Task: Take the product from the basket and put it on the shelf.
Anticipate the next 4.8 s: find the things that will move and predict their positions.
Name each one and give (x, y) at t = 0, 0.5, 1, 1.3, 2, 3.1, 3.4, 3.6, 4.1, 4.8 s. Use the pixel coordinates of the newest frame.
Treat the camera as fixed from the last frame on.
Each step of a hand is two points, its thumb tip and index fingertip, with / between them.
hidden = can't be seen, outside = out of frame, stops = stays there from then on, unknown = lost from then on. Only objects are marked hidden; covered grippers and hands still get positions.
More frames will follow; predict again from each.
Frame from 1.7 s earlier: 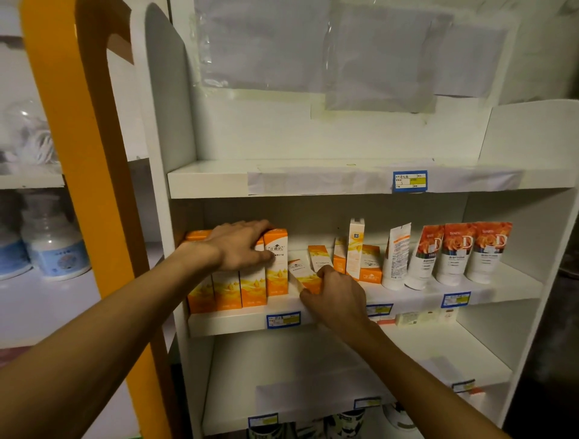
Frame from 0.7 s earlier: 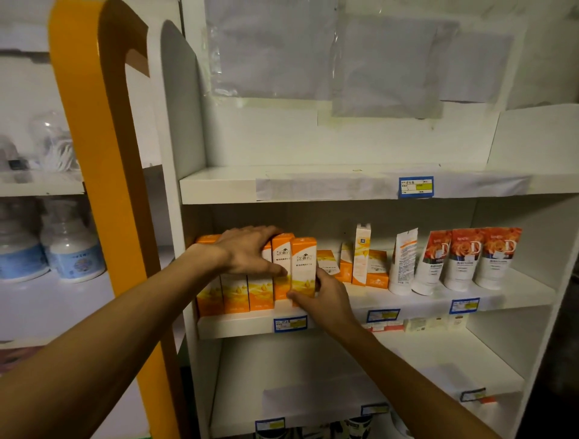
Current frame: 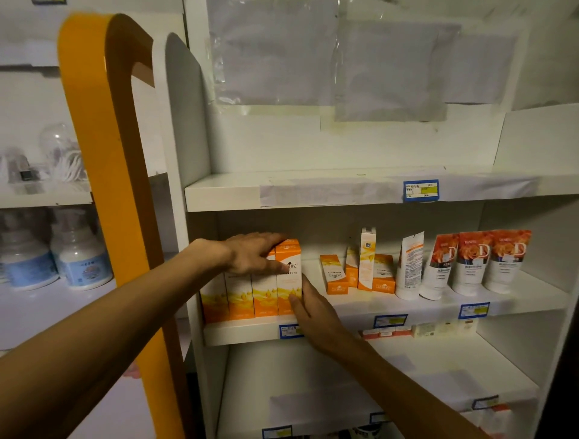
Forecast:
orange and white carton: (289, 277) (295, 287) stops
orange and white carton: (333, 273) (329, 267) (319, 276) (322, 275) (319, 264) (326, 267) stops
orange and white carton: (366, 259) (366, 259) (366, 259) (366, 259) (366, 259) (368, 251) (368, 249) (366, 250) (351, 265) (334, 267)
left hand: (287, 268)/(288, 238) (285, 271)/(287, 242) (302, 261)/(283, 247) (301, 259)/(284, 245) (301, 259)/(287, 239) (325, 259)/(315, 226) (318, 272)/(313, 231) (316, 273)/(313, 232) (309, 273)/(313, 234) (311, 272)/(315, 233)
right hand: (288, 292)/(292, 272) (332, 274)/(335, 261) (319, 286)/(329, 271) (318, 283)/(333, 289) (319, 266)/(329, 237) (353, 259)/(378, 240) (353, 255)/(380, 244) (356, 256)/(369, 252) (352, 261)/(362, 247) (346, 283)/(354, 255)

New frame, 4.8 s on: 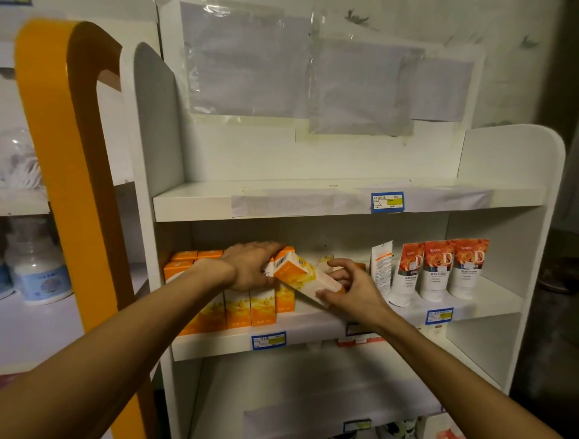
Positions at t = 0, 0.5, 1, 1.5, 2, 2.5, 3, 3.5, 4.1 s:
orange and white carton: (306, 276) (314, 266) (294, 287) (287, 289) stops
orange and white carton: (321, 272) (321, 272) (321, 272) (321, 272) (318, 273) (318, 270) (311, 274) stops
left hand: (283, 281)/(288, 242) (281, 288)/(287, 241) (286, 281)/(287, 241) (287, 274)/(286, 240) (287, 275)/(286, 241) (287, 274)/(287, 241) (288, 274)/(288, 240) (288, 277)/(287, 243) (306, 277)/(306, 240)
right hand: (318, 292)/(326, 264) (324, 259)/(335, 233) (291, 280)/(302, 250) (307, 285)/(306, 264) (306, 286)/(311, 271) (321, 267)/(335, 248) (314, 272)/(319, 248) (308, 274)/(309, 251) (327, 303)/(331, 295)

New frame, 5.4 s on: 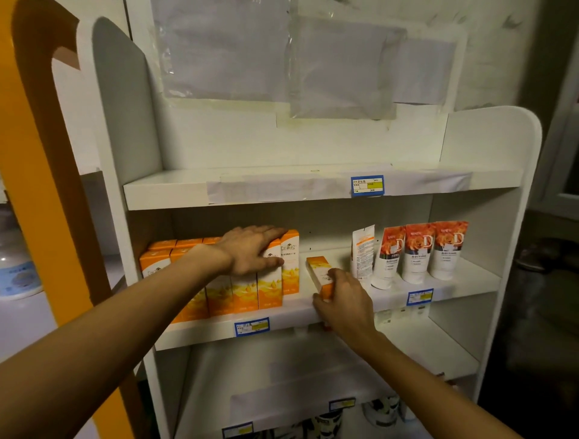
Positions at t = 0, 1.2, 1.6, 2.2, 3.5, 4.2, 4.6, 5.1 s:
orange and white carton: (320, 275) (312, 267) (310, 269) (292, 268) (299, 268) stops
orange and white tube: (363, 256) (363, 256) (363, 256) (363, 256) (363, 256) (358, 255) (351, 257) (352, 258)
left hand: (285, 260)/(286, 226) (286, 259)/(287, 227) (284, 261)/(286, 227) (290, 254)/(284, 228) (370, 256)/(358, 215) (367, 273)/(353, 254) (363, 282)/(349, 259) (372, 279)/(352, 265)
right hand: (312, 295)/(329, 271) (313, 248)/(322, 232) (308, 255)/(305, 244) (288, 262)/(286, 251) (386, 278)/(394, 276) (373, 278)/(385, 263) (375, 283)/(383, 268) (374, 280)/(387, 269)

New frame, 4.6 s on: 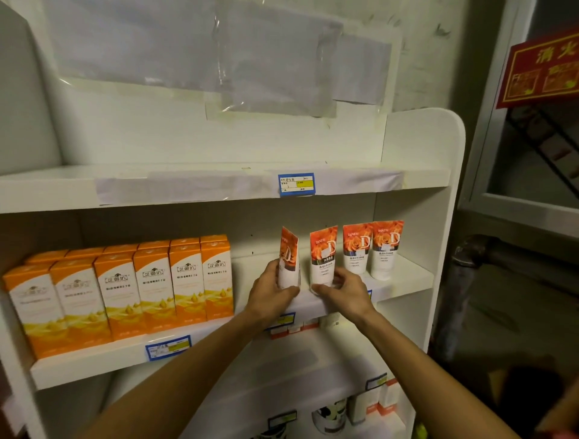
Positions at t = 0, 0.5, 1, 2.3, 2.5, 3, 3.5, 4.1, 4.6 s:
right hand: (313, 287)/(323, 271) (312, 285)/(326, 272) (312, 286)/(327, 272) (343, 265)/(362, 259) (343, 269)/(357, 262) (339, 273)/(352, 264) (359, 265)/(386, 257) (370, 271)/(387, 258) (369, 273)/(387, 259)

